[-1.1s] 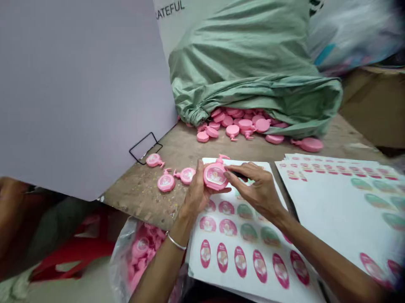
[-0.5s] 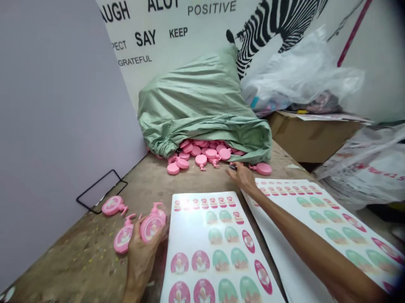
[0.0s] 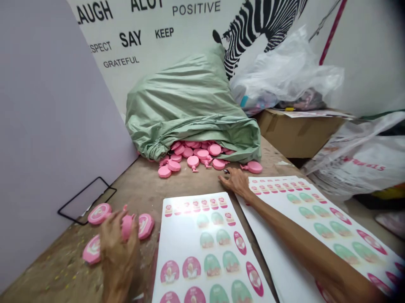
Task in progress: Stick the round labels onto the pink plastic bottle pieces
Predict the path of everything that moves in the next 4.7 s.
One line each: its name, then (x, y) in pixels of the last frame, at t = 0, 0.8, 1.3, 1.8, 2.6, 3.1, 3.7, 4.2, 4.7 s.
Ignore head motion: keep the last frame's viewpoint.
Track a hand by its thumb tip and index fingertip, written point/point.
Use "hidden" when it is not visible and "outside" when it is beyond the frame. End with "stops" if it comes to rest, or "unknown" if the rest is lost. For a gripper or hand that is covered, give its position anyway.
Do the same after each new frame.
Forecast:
pink plastic bottle piece: hidden (201, 220) (180, 261) (172, 258) (169, 254) (180, 264) stops
black tweezers: (226, 172) (206, 215) (207, 246) (209, 259) (206, 265) (208, 260) (205, 261) (206, 261) (207, 257)
round pink label: (192, 268) (192, 268) (192, 268) (192, 268) (190, 272) (182, 264) stops
right hand: (220, 175)/(226, 171) (207, 234)/(196, 204) (199, 274)/(195, 229) (206, 260)/(206, 262) (196, 266)/(205, 265) (190, 262)/(187, 251) (188, 262)/(185, 251) (189, 263)/(186, 251) (194, 256)/(191, 242)

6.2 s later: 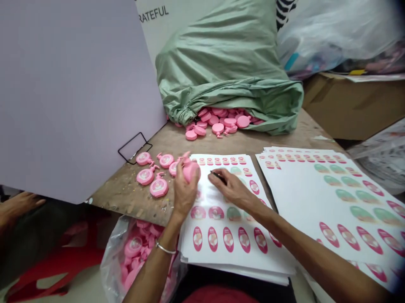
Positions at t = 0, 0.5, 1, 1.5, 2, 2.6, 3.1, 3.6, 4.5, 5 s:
pink plastic bottle piece: (190, 172) (196, 179) (196, 178) (202, 182) (208, 183) (207, 183) (206, 182) hidden hidden (176, 187)
pink plastic bottle piece: (200, 130) (200, 130) (200, 130) (200, 130) (200, 130) (200, 130) (200, 130) (200, 130) (177, 181) (204, 191)
black tweezers: (219, 177) (212, 193) (209, 194) (229, 177) (231, 180) (230, 180) (229, 170) (204, 131) (225, 185) (231, 210)
round pink label: (197, 197) (197, 197) (196, 197) (206, 179) (208, 181) (207, 182) (206, 181) hidden hidden (176, 186)
left hand: (198, 170)/(193, 160) (202, 172)/(202, 171) (202, 171)/(201, 169) (191, 164)/(208, 169) (194, 165)/(213, 168) (192, 163)/(211, 167) (217, 181)/(214, 170) unknown
right hand: (210, 176)/(209, 179) (207, 191)/(209, 195) (203, 195)/(208, 196) (216, 177)/(214, 172) (217, 179)/(214, 175) (217, 179)/(213, 175) (216, 177)/(220, 164) (202, 138)/(204, 132) (222, 184)/(222, 188) (227, 206)/(229, 210)

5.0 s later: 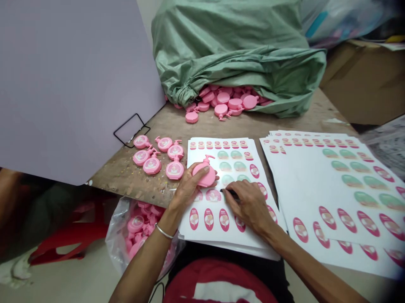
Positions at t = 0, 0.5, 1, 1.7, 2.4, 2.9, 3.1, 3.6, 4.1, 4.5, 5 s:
pink plastic bottle piece: (204, 175) (205, 175) (205, 174) (209, 175) (208, 175) (208, 174) (208, 174) (209, 178) (159, 177) (156, 174) (155, 176)
pink plastic bottle piece: (192, 117) (192, 117) (192, 117) (192, 117) (192, 117) (192, 117) (192, 117) (192, 117) (192, 117) (189, 116) (189, 168)
black tweezers: (230, 193) (229, 192) (239, 192) (233, 173) (231, 172) (231, 172) (231, 171) (221, 160) (203, 120) (206, 133) (212, 162)
round pink label: (213, 195) (213, 195) (217, 195) (208, 174) (207, 174) (207, 173) (207, 173) (208, 176) (159, 175) (156, 172) (155, 175)
left hand: (211, 167)/(208, 165) (211, 167)/(209, 165) (209, 166)/(208, 163) (193, 158)/(211, 158) (193, 157)/(210, 158) (191, 155)/(209, 157) (192, 156)/(209, 157) (203, 167)/(204, 165) (154, 167)/(155, 169) (149, 168)/(144, 165) (191, 158)/(194, 157)
right hand: (226, 190)/(228, 193) (224, 190)/(226, 192) (225, 189)/(230, 191) (217, 170)/(214, 165) (216, 170)/(213, 165) (216, 170)/(213, 164) (215, 170)/(212, 164) (209, 169)/(218, 149) (196, 125)/(202, 118) (187, 119)/(194, 112) (200, 172)/(204, 158)

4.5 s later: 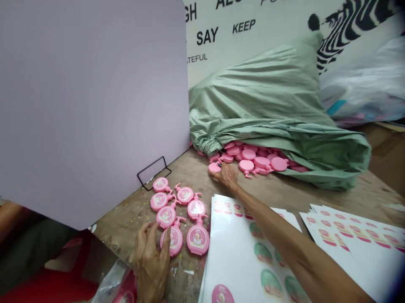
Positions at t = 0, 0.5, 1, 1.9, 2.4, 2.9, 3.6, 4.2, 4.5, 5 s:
pink plastic bottle piece: (215, 168) (224, 260) (228, 262) (230, 261) (229, 259) (227, 258) (234, 272) (232, 271) stops
black tweezers: (238, 200) (259, 262) outside outside (244, 300) outside (281, 298) (274, 291) stops
round pink label: (223, 295) (223, 295) (223, 295) (223, 295) (221, 295) outside (235, 267) (232, 268) stops
left hand: (167, 234)/(161, 224) (232, 251)/(230, 241) (240, 255)/(235, 247) (240, 255)/(236, 249) (240, 255)/(236, 248) (237, 252)/(233, 244) (221, 247)/(238, 249) stops
right hand: (212, 172)/(220, 165) (242, 277)/(245, 246) (246, 302)/outside outside (236, 298)/(241, 300) outside (256, 284)/(249, 268) (251, 280)/(246, 266) stops

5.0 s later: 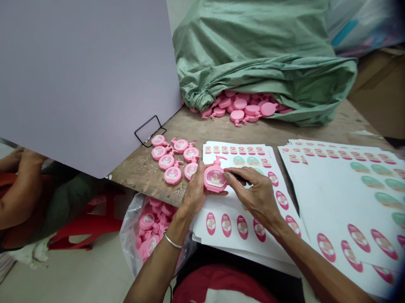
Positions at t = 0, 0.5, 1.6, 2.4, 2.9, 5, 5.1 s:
pink plastic bottle piece: (215, 178) (215, 179) (211, 183) (181, 159) stops
pink plastic bottle piece: (237, 115) (237, 115) (237, 115) (237, 114) (245, 157) (192, 205) (197, 202)
black tweezers: (239, 178) (238, 178) (240, 163) (237, 123) (278, 148) hidden outside
white sticker sheet: (244, 195) (244, 195) (244, 195) (244, 195) (244, 195) hidden (377, 210)
round pink label: (216, 178) (216, 178) (211, 182) (181, 158) stops
left hand: (205, 161)/(218, 163) (203, 161)/(218, 163) (209, 176)/(206, 170) unknown
right hand: (226, 175)/(223, 172) (225, 175)/(223, 171) (221, 171)/(236, 151) (235, 125)/(239, 124) (261, 143)/(263, 157) unknown

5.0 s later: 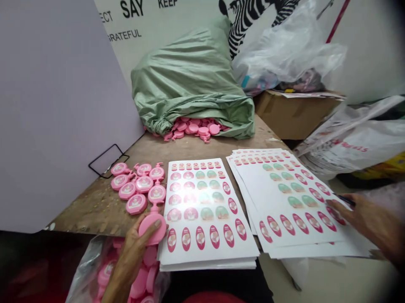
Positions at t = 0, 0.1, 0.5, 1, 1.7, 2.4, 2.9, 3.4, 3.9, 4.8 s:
pink plastic bottle piece: (153, 228) (157, 224) (159, 225) (158, 211) (178, 191) (177, 191) (179, 196) (178, 195) (177, 195) (177, 201)
black tweezers: hidden (332, 196) (242, 211) (210, 206) (205, 211) (215, 199) (202, 193) (201, 193) (200, 193) (194, 182)
round pink label: (190, 214) (190, 214) (190, 214) (190, 214) (190, 214) (196, 200) (184, 195) (182, 194) (182, 194) (181, 203)
left hand: (164, 217)/(159, 210) (165, 216)/(162, 209) (172, 219)/(169, 212) (168, 203)/(167, 199) (185, 187)/(186, 184) (181, 184)/(184, 182) (170, 182)/(185, 183) (169, 181)/(184, 181) (168, 181)/(183, 182) (180, 202)/(174, 194)

